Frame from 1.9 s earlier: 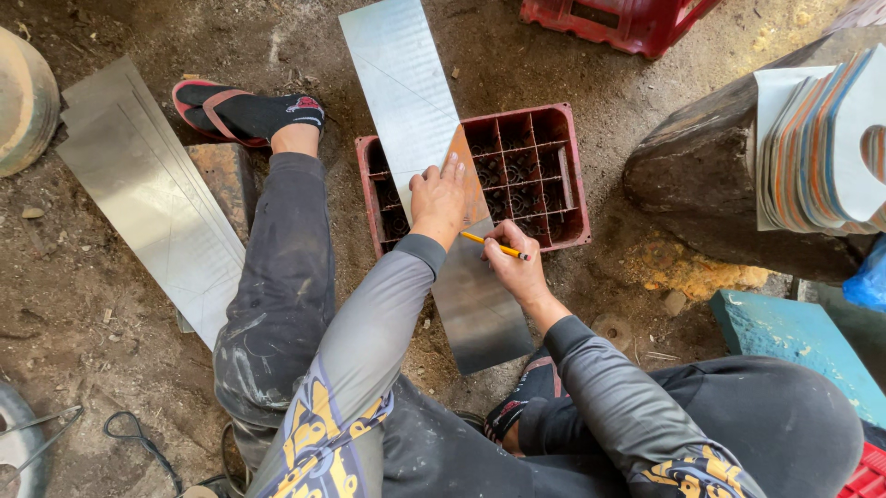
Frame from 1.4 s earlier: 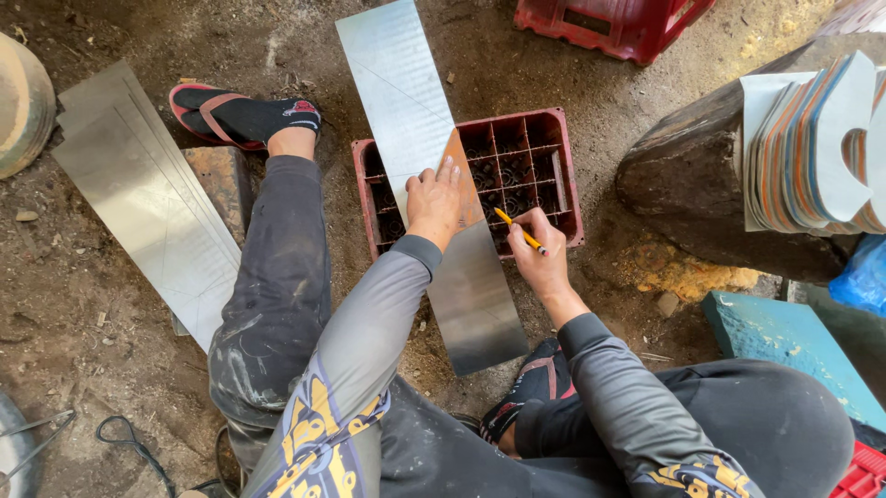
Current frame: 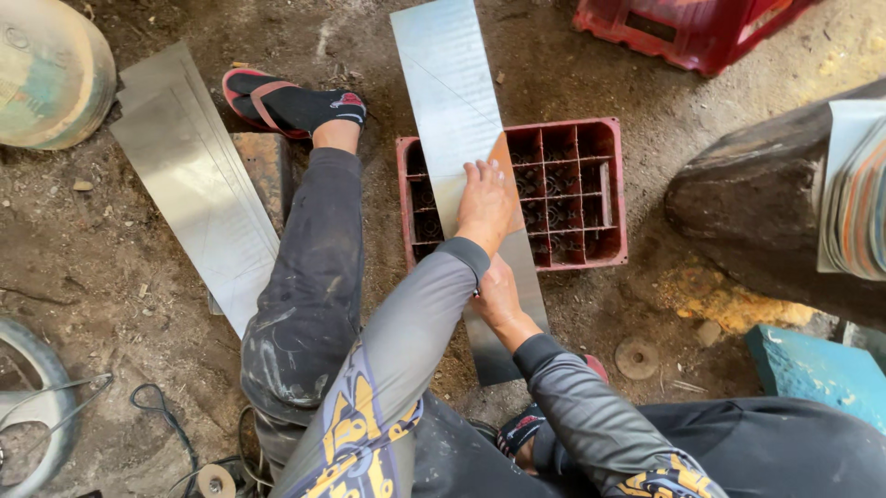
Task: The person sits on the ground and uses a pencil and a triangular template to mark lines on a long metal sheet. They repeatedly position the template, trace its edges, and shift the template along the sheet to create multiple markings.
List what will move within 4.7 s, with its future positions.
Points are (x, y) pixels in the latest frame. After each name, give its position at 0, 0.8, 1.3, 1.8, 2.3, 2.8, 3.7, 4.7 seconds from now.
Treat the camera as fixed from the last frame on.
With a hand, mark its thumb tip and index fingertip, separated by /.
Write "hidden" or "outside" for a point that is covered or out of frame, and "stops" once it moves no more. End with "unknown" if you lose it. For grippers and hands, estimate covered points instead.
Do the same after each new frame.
yellow pencil: (535, 235) (599, 150) (438, 171) (439, 167) (455, 131) (455, 109) stops
copper-brown triangular template: (507, 187) (471, 191) (473, 211) (465, 207) (467, 199) stops
left hand: (498, 203)/(498, 175) (471, 218)/(491, 189) (460, 217)/(480, 182) (464, 221)/(483, 183) (459, 210)/(481, 170) (461, 210)/(481, 175) (470, 214)/(485, 197) (464, 207)/(484, 171)
right hand: (465, 282)/(465, 255) (580, 153)/(591, 148) (433, 174)/(440, 175) (436, 172)/(441, 168) (451, 142)/(462, 132) (457, 127)/(461, 110) (461, 127)/(466, 110) (461, 126)/(469, 110)

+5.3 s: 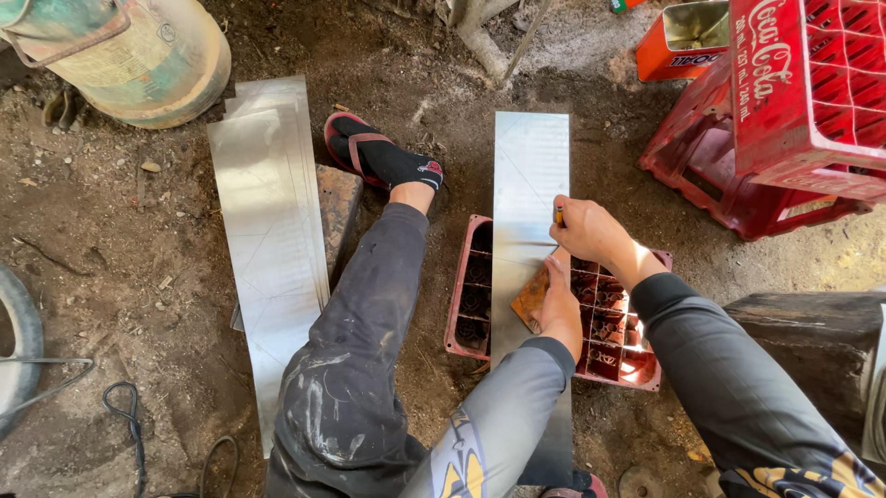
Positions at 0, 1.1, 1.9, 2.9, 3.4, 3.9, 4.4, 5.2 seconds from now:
yellow pencil: (558, 216) (560, 213) (587, 211) (753, 442) (758, 429) (763, 422) (774, 420) (771, 414)
copper-brown triangular template: (534, 293) (532, 292) (536, 288) (547, 277) (547, 282) (551, 277) (569, 311) (606, 298)
long metal sheet: (525, 284) (525, 284) (525, 284) (525, 284) (525, 284) (525, 284) (525, 284) (509, 273)
left hand: (529, 307)/(545, 291) (527, 307)/(547, 287) (529, 307)/(548, 288) (536, 305)/(549, 267) (533, 306)/(551, 273) (569, 324)/(564, 268) (583, 298)/(576, 289) (465, 354)/(468, 360)
right hand: (551, 227)/(560, 218) (555, 225)/(565, 217) (576, 212)/(588, 207) (738, 432)/(741, 419) (742, 421)/(750, 410) (750, 413)/(758, 403) (760, 410)/(767, 402) (754, 403)/(762, 399)

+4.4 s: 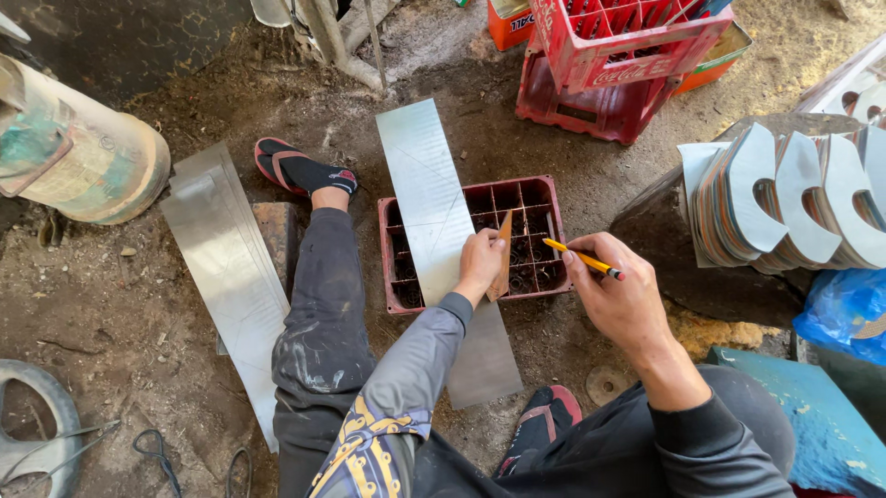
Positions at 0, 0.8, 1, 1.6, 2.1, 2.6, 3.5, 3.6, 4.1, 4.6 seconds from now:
yellow pencil: (583, 259) (583, 256) (578, 262) (612, 283) (617, 317) (634, 334) (564, 378) (559, 378) hidden hidden
copper-brown triangular template: (503, 257) (534, 226) stops
long metal sheet: (446, 252) (450, 246) (448, 250) (429, 232) (227, 286) (227, 316) hidden hidden hidden hidden
stack of long metal sheets: (230, 284) (230, 284) (230, 284) (230, 284) (230, 284) (230, 284) (215, 339) (228, 340) (228, 333) (252, 282)
left hand: (501, 240)/(496, 235) (429, 325)/(437, 332) (445, 335)/(456, 341) (403, 317)/(409, 324) (193, 395)/(203, 397) (220, 410)/(226, 411) (255, 474)/(250, 459) (259, 459)/(249, 447) (253, 440)/(249, 445) (291, 383)/(293, 392)
right hand: (568, 255)/(576, 248) (565, 252)/(575, 247) (562, 259)/(572, 253) (594, 277)/(602, 269) (600, 312)/(610, 304) (619, 334)/(625, 327) (552, 374)/(564, 362) (537, 369)/(555, 359) (492, 329)/(492, 310) (444, 303)/(451, 299)

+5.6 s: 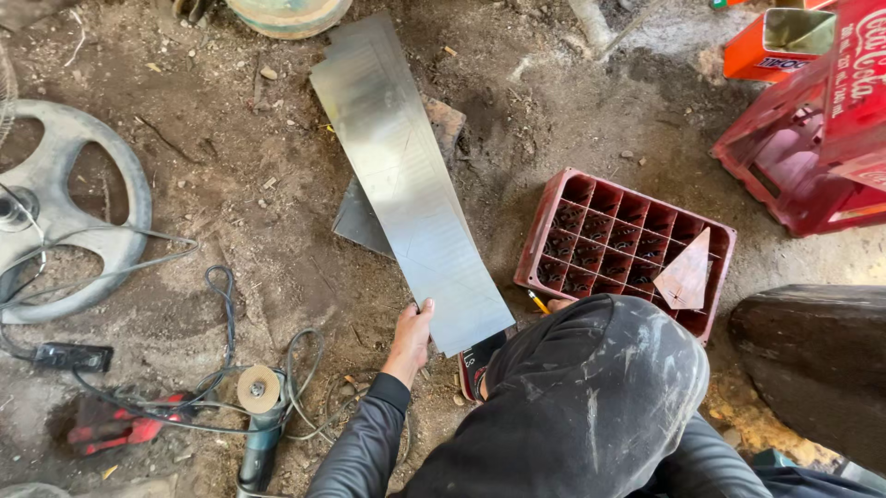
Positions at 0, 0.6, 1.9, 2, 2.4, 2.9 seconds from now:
stack of long metal sheets: (408, 191) (426, 192) (483, 190) (490, 189) (598, 212) (715, 272)
left hand: (431, 299)/(436, 299) (456, 303)/(461, 303) (398, 229)/(443, 230) (404, 222)/(441, 211) (517, 230)/(538, 227) (569, 289)/(564, 286)
right hand: (577, 298)/(585, 301) (568, 284)/(577, 291) (528, 225)/(541, 228) (541, 235)/(553, 237) (642, 283)/(655, 305) (744, 345)/(739, 362)

